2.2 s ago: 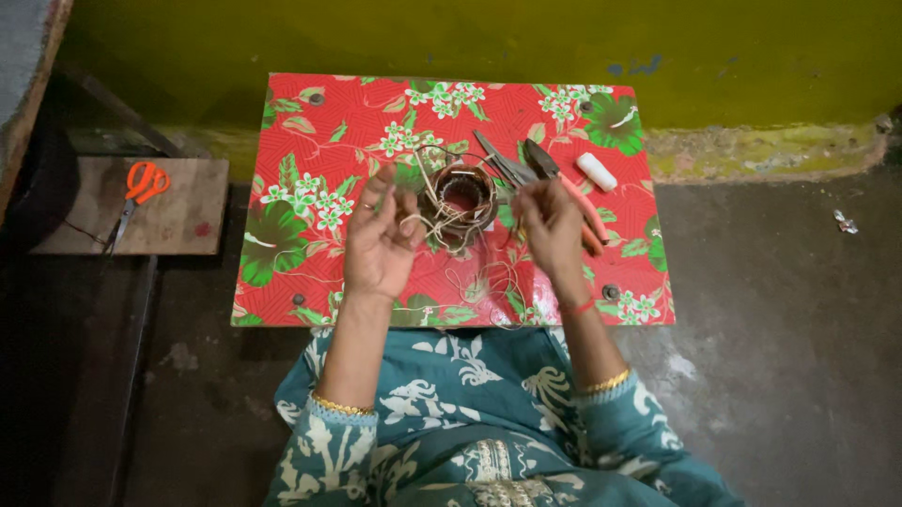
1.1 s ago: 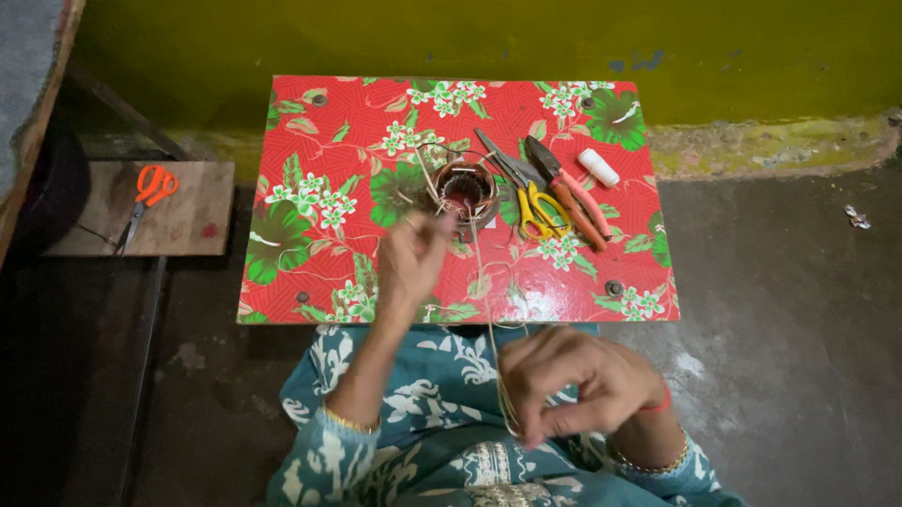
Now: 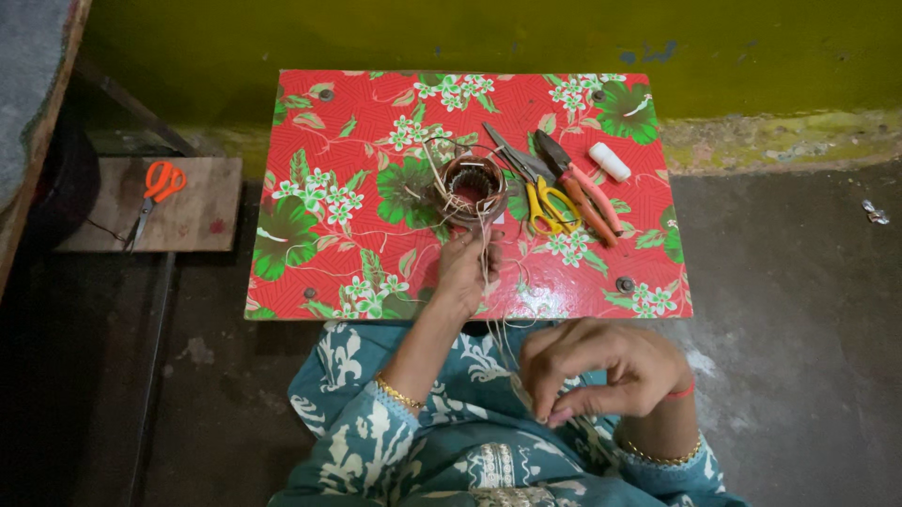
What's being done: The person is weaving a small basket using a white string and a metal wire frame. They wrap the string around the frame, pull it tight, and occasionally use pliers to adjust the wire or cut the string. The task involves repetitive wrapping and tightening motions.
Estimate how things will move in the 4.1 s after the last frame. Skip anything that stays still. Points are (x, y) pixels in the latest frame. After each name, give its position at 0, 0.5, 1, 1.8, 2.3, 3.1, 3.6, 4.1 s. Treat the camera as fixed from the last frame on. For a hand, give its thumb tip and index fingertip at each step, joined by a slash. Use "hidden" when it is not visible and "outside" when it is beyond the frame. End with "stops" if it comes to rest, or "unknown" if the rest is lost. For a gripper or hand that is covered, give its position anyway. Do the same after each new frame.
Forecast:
white string: (489, 289) (512, 289) (503, 295) (477, 257) (462, 286) (473, 294) (442, 272) (455, 275)
left hand: (489, 231)/(498, 236) (485, 268)/(495, 283) (510, 377)/(501, 379) (483, 378)/(477, 386) (466, 250)/(475, 264) (401, 285)/(402, 283) (426, 245)/(420, 220) (458, 228)/(429, 221)
right hand: (558, 421)/(550, 419) (570, 234)/(568, 229) (535, 222)/(535, 211) (460, 273)/(466, 284) (459, 364)/(456, 358) (519, 303)/(523, 263) (455, 273)/(450, 264) (512, 196)/(515, 180)

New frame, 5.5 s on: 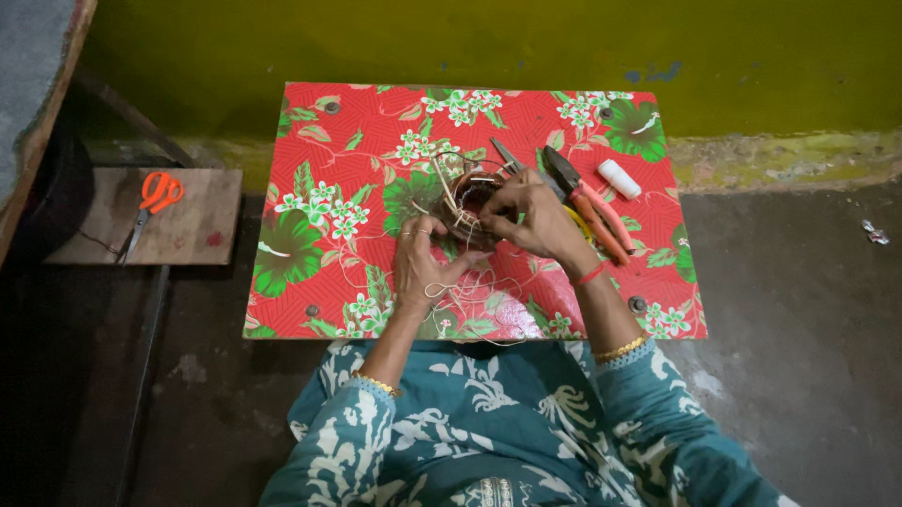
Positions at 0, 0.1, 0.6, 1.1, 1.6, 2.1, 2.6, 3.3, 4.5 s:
left hand: (482, 254)/(439, 234) (480, 254)/(440, 235) (477, 251)/(441, 235) (476, 251)/(441, 235) (469, 247)/(448, 251) (474, 251)/(451, 255) (468, 243)/(453, 251) (468, 243)/(452, 251) (450, 229)/(439, 238)
right hand: (488, 225)/(489, 216) (489, 226)/(488, 216) (486, 220)/(491, 213) (485, 218)/(481, 210) (483, 221)/(478, 210) (492, 203)/(481, 180) (494, 212)/(478, 191) (490, 212)/(482, 195) (476, 242)/(484, 241)

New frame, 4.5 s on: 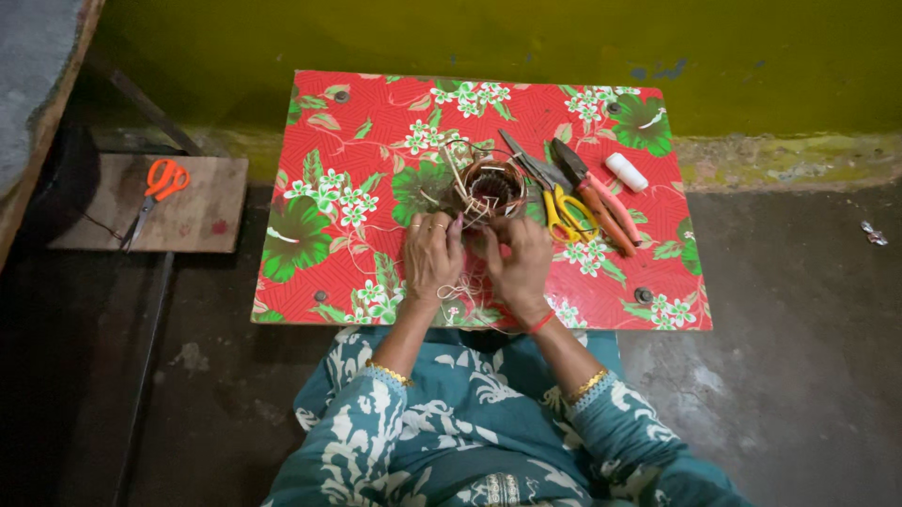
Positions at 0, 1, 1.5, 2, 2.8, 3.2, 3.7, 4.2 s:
white string: (468, 293) (499, 284) (500, 282) (500, 281) (510, 295) stops
left hand: (459, 217)/(447, 226) (490, 227)/(479, 222) (484, 227)/(476, 222) (490, 218)/(479, 219) (489, 216)/(481, 218) (484, 221)/(479, 220) stops
right hand: (485, 230)/(493, 229) (535, 216)/(535, 206) (528, 213)/(531, 205) (502, 221)/(530, 197) stops

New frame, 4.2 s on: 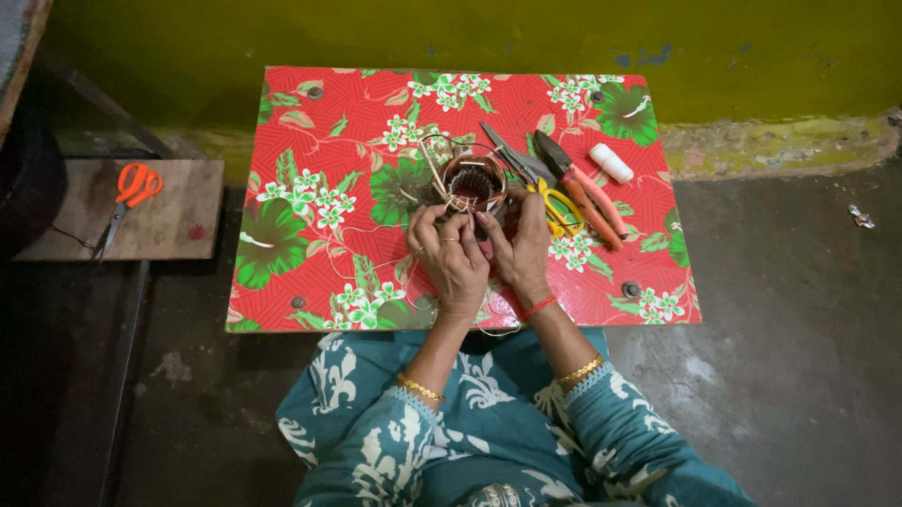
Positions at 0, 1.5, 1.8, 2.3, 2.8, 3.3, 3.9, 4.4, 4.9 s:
white string: (495, 296) (490, 295) (490, 297) (486, 291) (480, 294) (470, 285) (475, 278) (471, 269) (468, 270)
left hand: (471, 222)/(464, 218) (464, 229)/(459, 221) (469, 231)/(457, 223) (464, 222)/(457, 217) (462, 229)/(455, 224) (464, 224)/(458, 224) (462, 259)/(463, 219) (480, 287)/(463, 247) (459, 285)/(449, 243)
right hand: (481, 213)/(509, 196) (480, 213)/(509, 194) (480, 213)/(508, 196) (479, 214)/(508, 196) (479, 219)/(512, 191) (467, 230)/(472, 221) (474, 234)/(471, 233) (494, 258)/(479, 223) (468, 291)/(464, 271)

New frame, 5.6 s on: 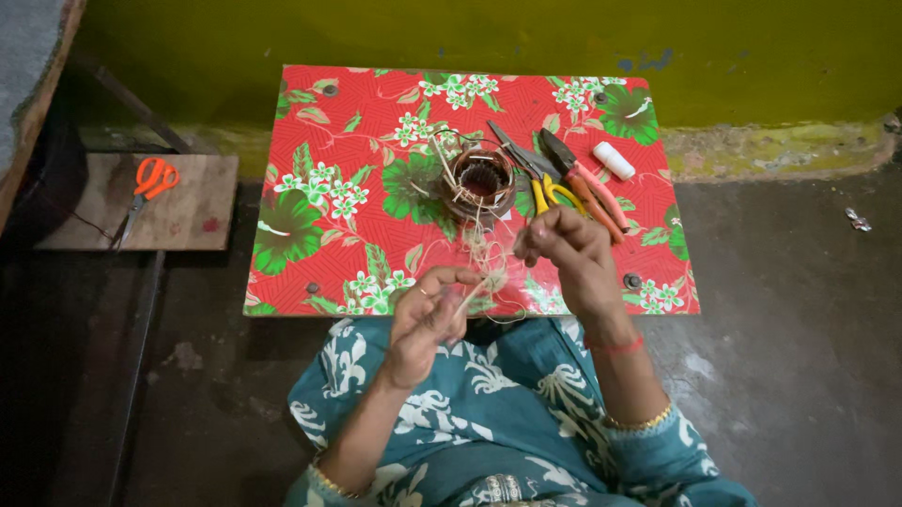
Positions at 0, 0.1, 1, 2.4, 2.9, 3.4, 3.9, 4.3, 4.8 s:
white string: (483, 265) (474, 267) (408, 243) (475, 245) (474, 243) (491, 244) (460, 260) (487, 288) (472, 261)
left hand: (446, 296)/(474, 279) (425, 303)/(462, 282) (144, 378)/(169, 239) (463, 245)/(464, 240) (431, 324)/(430, 321) (468, 264)/(472, 267) (442, 290)/(448, 287) (488, 384)/(492, 384) (408, 243)/(413, 239)
right hand: (538, 230)/(531, 240) (530, 224)/(523, 231) (487, 240)/(489, 232) (531, 244)/(539, 228) (466, 264)/(474, 267) (470, 311)/(478, 304) (541, 213)/(542, 213) (488, 239)/(493, 241) (477, 296)/(473, 291)

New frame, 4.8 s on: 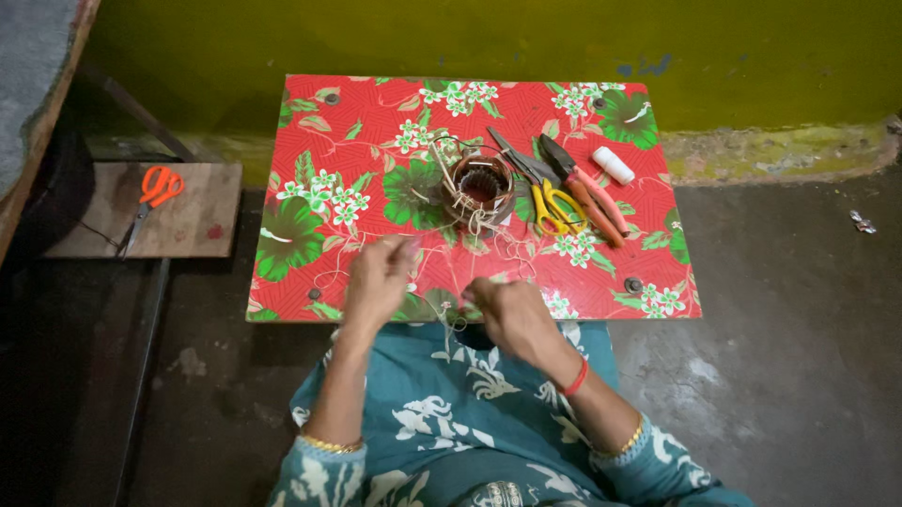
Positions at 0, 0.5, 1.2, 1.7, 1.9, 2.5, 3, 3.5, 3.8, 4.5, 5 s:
white string: (472, 268) (459, 262) (452, 263) (447, 260) (461, 264) (455, 243) (450, 260) (482, 296) (470, 305) (474, 269) (472, 325)
left hand: (409, 250)/(414, 246) (443, 290)/(452, 291) (419, 296)/(423, 292) (409, 304)/(417, 300) (427, 309)/(434, 304) (410, 274)/(412, 268) (408, 307)/(410, 302) (474, 430)/(485, 426) (438, 291)/(440, 297) (472, 290)/(457, 305) (480, 329)/(482, 334)
right hand: (477, 302)/(473, 297) (491, 244)/(507, 246) (521, 216)/(533, 220) (532, 209)/(540, 203) (479, 239)/(498, 234) (530, 280)/(549, 284) (678, 199)/(678, 203) (482, 239)/(497, 254) (470, 256)/(472, 264) (497, 264)/(503, 271) (488, 278)/(475, 276)

